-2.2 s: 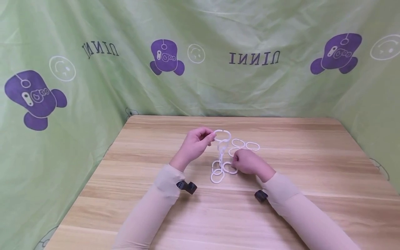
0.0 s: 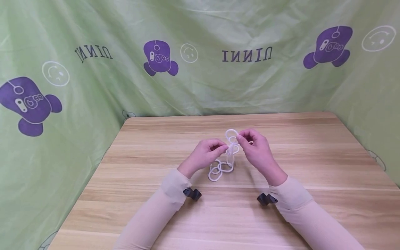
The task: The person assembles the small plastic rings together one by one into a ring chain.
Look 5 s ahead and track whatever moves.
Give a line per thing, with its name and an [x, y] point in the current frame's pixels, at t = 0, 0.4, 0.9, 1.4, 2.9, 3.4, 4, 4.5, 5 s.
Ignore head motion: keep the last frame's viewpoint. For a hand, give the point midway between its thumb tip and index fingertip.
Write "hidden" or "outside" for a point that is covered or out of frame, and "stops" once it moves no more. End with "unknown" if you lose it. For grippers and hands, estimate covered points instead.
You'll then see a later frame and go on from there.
white plastic ring: [232, 137] [230, 136] [225, 135] [226, 138] [228, 143] [229, 146] [231, 148] hidden hidden
white plastic ring: [233, 149] [233, 149] [233, 149] [233, 149] [240, 139] [236, 141] [237, 142] [235, 138] [230, 140]
left hand: [228, 149] [227, 147] [222, 141] [221, 143] [223, 147] [226, 149] stops
right hand: [238, 137] [235, 140] [235, 146] [242, 153] [243, 136] [241, 136] [241, 137] [239, 136] [236, 138]

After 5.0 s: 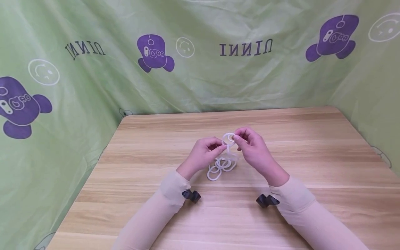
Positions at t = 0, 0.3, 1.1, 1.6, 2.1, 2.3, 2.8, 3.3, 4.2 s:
white plastic ring: hidden hidden [248, 140] [248, 148] [240, 139] [240, 136] [234, 138] [233, 138] [231, 134]
left hand: [226, 147] [221, 141] [220, 144] [221, 146] [224, 148] stops
right hand: [234, 137] [237, 136] [250, 137] [251, 145] [242, 135] [242, 133] [237, 135] stops

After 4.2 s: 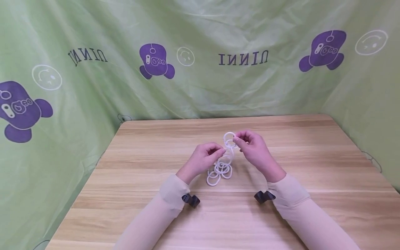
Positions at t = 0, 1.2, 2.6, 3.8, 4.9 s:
white plastic ring: [232, 144] [230, 144] [239, 164] [238, 155] [241, 150]
left hand: [225, 152] [217, 143] [221, 148] [229, 157] [215, 154]
right hand: [234, 139] [234, 145] [240, 158] [241, 148] [245, 143]

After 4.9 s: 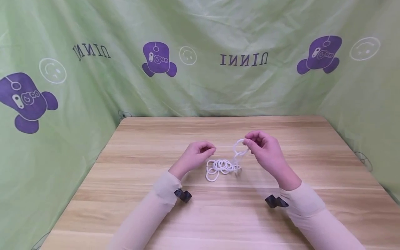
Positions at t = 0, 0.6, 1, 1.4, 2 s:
white plastic ring chain: [226, 165] [231, 165] [236, 156] stops
white plastic ring: [241, 147] [252, 146] [279, 142] [280, 147] [279, 150]
left hand: [216, 151] [215, 161] [196, 154] [186, 151] [191, 158]
right hand: [246, 140] [258, 139] [286, 137] [288, 142] [284, 146]

